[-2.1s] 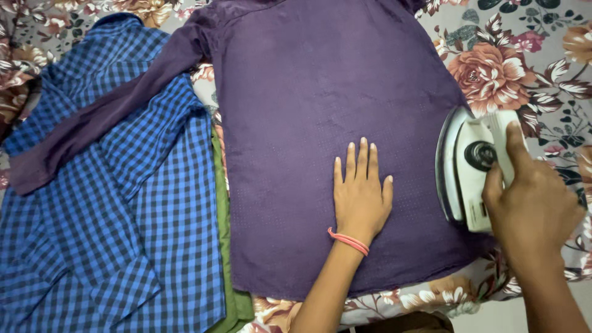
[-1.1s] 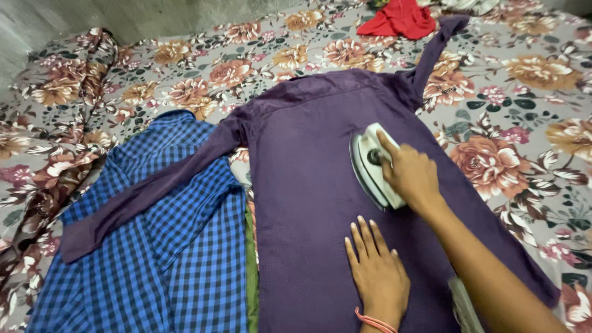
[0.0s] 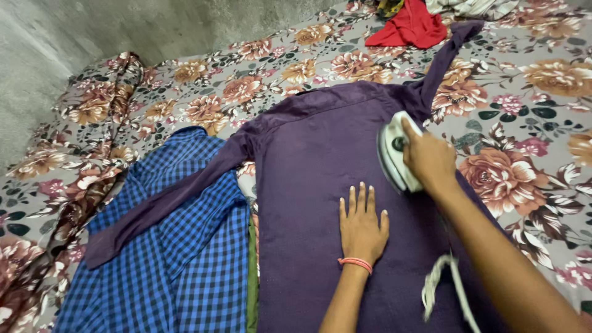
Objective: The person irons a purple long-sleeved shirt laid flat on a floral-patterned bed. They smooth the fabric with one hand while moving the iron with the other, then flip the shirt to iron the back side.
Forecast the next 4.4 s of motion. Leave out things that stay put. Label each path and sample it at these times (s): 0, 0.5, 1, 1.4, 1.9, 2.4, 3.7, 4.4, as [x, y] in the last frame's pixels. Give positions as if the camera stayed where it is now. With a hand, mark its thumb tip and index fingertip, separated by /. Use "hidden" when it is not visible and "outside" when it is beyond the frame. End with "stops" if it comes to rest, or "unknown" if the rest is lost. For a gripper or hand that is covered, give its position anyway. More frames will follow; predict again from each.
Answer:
white electric clothes iron: [402, 154] [428, 184] [444, 193] [438, 185] [369, 198] [341, 143] [367, 115] [395, 154]
left hand: [385, 212]/[369, 187] [385, 216]/[370, 192] [384, 216]/[369, 192] [374, 213]/[356, 191] [359, 223]/[339, 204] [357, 228]/[337, 207] [363, 198]/[346, 174] [361, 199]/[345, 175]
right hand: [409, 145]/[404, 118] [437, 174]/[435, 144] [454, 186]/[454, 153] [444, 177]/[443, 144] [374, 189]/[366, 159] [344, 132]/[337, 109] [372, 103]/[365, 83] [402, 144]/[399, 116]

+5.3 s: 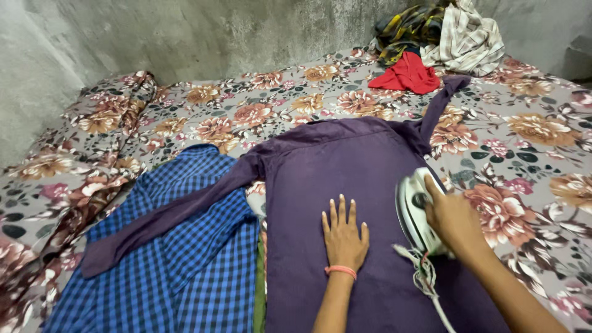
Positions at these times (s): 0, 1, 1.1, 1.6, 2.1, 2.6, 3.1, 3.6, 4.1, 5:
white electric clothes iron: [422, 212] [323, 183] [317, 175] [308, 180] [310, 211] [283, 180] [304, 265] [278, 200] [311, 286] [326, 238]
left hand: [364, 223]/[350, 200] [310, 235]/[292, 217] [310, 235]/[292, 217] [305, 235]/[289, 219] [287, 234]/[271, 219] [281, 228]/[267, 217] [269, 228]/[261, 219] [256, 227]/[258, 218] [257, 226]/[257, 217] [296, 237]/[286, 219]
right hand: [431, 204]/[429, 177] [325, 174]/[316, 151] [319, 166]/[310, 144] [309, 172]/[301, 149] [314, 203]/[305, 176] [284, 171]/[275, 148] [310, 259]/[296, 226] [281, 192]/[271, 167] [320, 281]/[304, 241] [332, 232]/[323, 201]

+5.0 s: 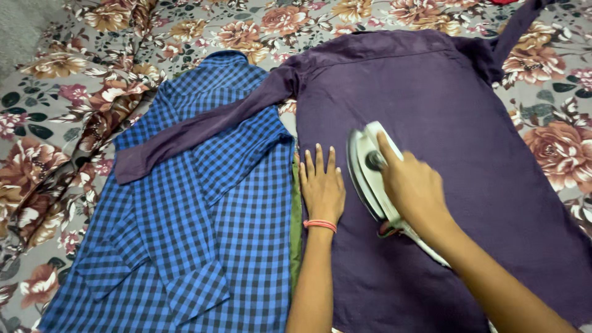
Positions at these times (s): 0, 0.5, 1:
white electric clothes iron: [376, 173] [380, 156] [404, 130]
right hand: [385, 168]/[381, 131] [390, 151]/[387, 117] [417, 125]/[414, 91]

